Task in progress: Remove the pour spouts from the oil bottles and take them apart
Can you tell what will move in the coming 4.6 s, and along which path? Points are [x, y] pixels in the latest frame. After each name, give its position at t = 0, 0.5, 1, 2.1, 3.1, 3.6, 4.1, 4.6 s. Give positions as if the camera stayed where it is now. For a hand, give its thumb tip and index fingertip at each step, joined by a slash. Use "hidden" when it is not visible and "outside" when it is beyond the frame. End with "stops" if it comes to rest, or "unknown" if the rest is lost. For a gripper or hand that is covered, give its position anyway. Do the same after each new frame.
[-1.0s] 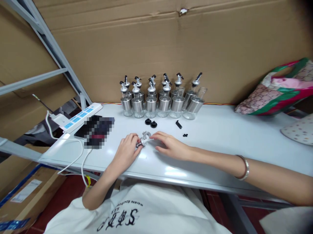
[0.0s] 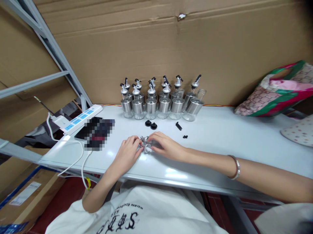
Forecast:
glass oil bottle with steel sleeve: [164, 107] [164, 107] [164, 107] [164, 105] [175, 157] stops
silver pour spout body: [166, 88] [166, 88] [166, 88] [166, 88] [187, 143] [186, 140] [187, 126] [200, 148]
silver pour spout body: [146, 148] [147, 147] [146, 145] [144, 143] [148, 142] stops
black spout lever: hidden hidden hidden hidden [186, 136] [181, 131] [182, 116] [192, 139]
left hand: [142, 148]/[142, 145] [142, 146]/[141, 145] [146, 153]/[149, 153] [143, 152]/[148, 150] [175, 172]/[187, 158] [177, 174]/[187, 165] [174, 172]/[185, 165] [175, 172]/[183, 153]
right hand: [151, 147]/[147, 144] [150, 147]/[147, 138] [193, 107]/[193, 101] [162, 93]/[166, 87] [188, 148]/[177, 141] [188, 146]/[177, 143] [193, 129]/[178, 131] [192, 161]/[187, 142]

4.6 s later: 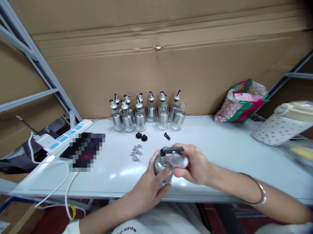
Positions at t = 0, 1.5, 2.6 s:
glass oil bottle with steel sleeve: [163, 169] [153, 120] [153, 120]
silver pour spout body: [177, 159] [156, 155] [157, 168]
black ribbed stopper: hidden [163, 159] [155, 176]
black spout lever: [172, 150] [152, 149] [160, 160]
left hand: [166, 185]/[170, 165] [161, 176]/[157, 154] [164, 183]/[159, 170]
right hand: [174, 171]/[169, 154] [152, 160]/[156, 154] [161, 174]/[157, 158]

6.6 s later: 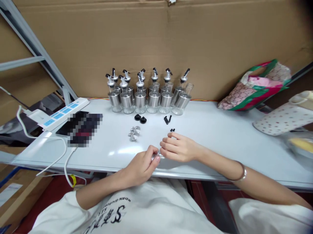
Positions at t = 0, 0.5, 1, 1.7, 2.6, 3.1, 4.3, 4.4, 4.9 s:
small black spout tip: [170, 134] [174, 125] [174, 124] [172, 127] [172, 129] [170, 130] [174, 129] [174, 129] hidden
left hand: [158, 156]/[157, 158] [160, 157]/[160, 156] [161, 159]/[161, 158] [162, 160]/[162, 160] [160, 156]/[159, 155] [161, 157]/[161, 154] [161, 158]/[161, 154] [161, 158]/[161, 154] [158, 155]/[155, 146]
right hand: [162, 151]/[161, 150] [176, 128]/[174, 131] [175, 123]/[174, 127] [177, 128]/[171, 128] [174, 132]/[169, 131] [171, 132]/[167, 131] [175, 132]/[171, 130] [175, 131]/[170, 130] [167, 142]/[164, 138]

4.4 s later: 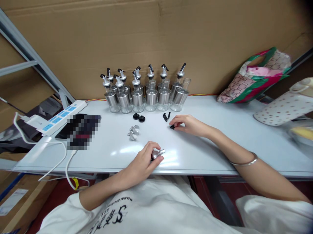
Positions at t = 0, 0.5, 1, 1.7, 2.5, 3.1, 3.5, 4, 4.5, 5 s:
silver pour spout body: [158, 153] [156, 151] [168, 125] [161, 142] [157, 131] [156, 127] [161, 119] [157, 125] [149, 127] [150, 128]
silver pour spout body: [133, 136] [133, 136] [133, 136] [133, 136] [133, 136] [133, 136] [133, 136] [133, 136] [137, 140] [142, 141]
black ribbed stopper: hidden hidden [164, 125] [157, 140] [150, 130] [150, 127] [128, 112] [136, 118] stops
left hand: [162, 156]/[161, 151] [159, 153]/[155, 144] [158, 131]/[161, 126] [158, 147]/[150, 141] [147, 135]/[148, 130] [148, 129]/[150, 124] [126, 113]/[130, 109] [133, 118]/[139, 117] [132, 142]/[139, 122] [149, 152]/[150, 126]
right hand: [175, 128]/[170, 127] [167, 140]/[163, 136] [169, 119]/[169, 130] [163, 144]/[166, 154] [158, 132]/[157, 130] [158, 127]/[160, 134] [163, 117]/[162, 125] [158, 127]/[156, 124] [154, 138]/[148, 132] [150, 142]/[144, 129]

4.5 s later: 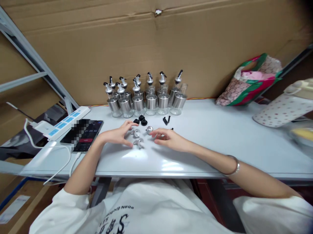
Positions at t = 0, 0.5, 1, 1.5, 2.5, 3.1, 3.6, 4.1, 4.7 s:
silver pour spout body: [138, 143] [143, 144] [145, 139] [147, 143] [142, 141] hidden hidden hidden hidden
silver pour spout body: [135, 133] [140, 133] [144, 133] hidden hidden hidden hidden hidden hidden
left hand: [134, 145]/[140, 126] [150, 155]/[151, 130] [150, 146]/[151, 125] [154, 150]/[154, 124] [150, 143]/[148, 140] [148, 138]/[146, 140] [148, 138]/[146, 140] [148, 138]/[148, 139] [148, 136]/[149, 132]
right hand: [155, 141]/[149, 136] [151, 145]/[145, 133] [151, 143]/[147, 125] [148, 159]/[147, 126] [176, 132]/[171, 128] [174, 133]/[169, 133] [176, 133]/[173, 134] [168, 130]/[166, 125] [166, 131]/[160, 125]

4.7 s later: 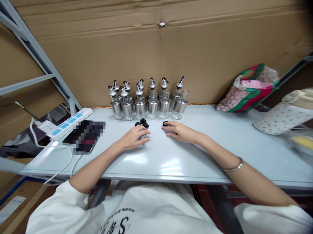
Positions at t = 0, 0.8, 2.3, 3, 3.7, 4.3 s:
glass oil bottle with steel sleeve: [141, 107] [141, 107] [157, 108] [159, 149] [163, 147] [166, 146]
silver pour spout with black lever: [139, 91] [139, 91] [165, 84] [163, 134] [180, 115] [174, 111]
left hand: [149, 138]/[150, 135] [141, 126]/[142, 125] [149, 133]/[133, 114] [169, 159]/[167, 144] unknown
right hand: [167, 134]/[161, 129] [167, 130]/[163, 127] [160, 88]/[156, 81] [161, 147]/[151, 134] [195, 121]/[175, 117] [170, 119]/[166, 114]

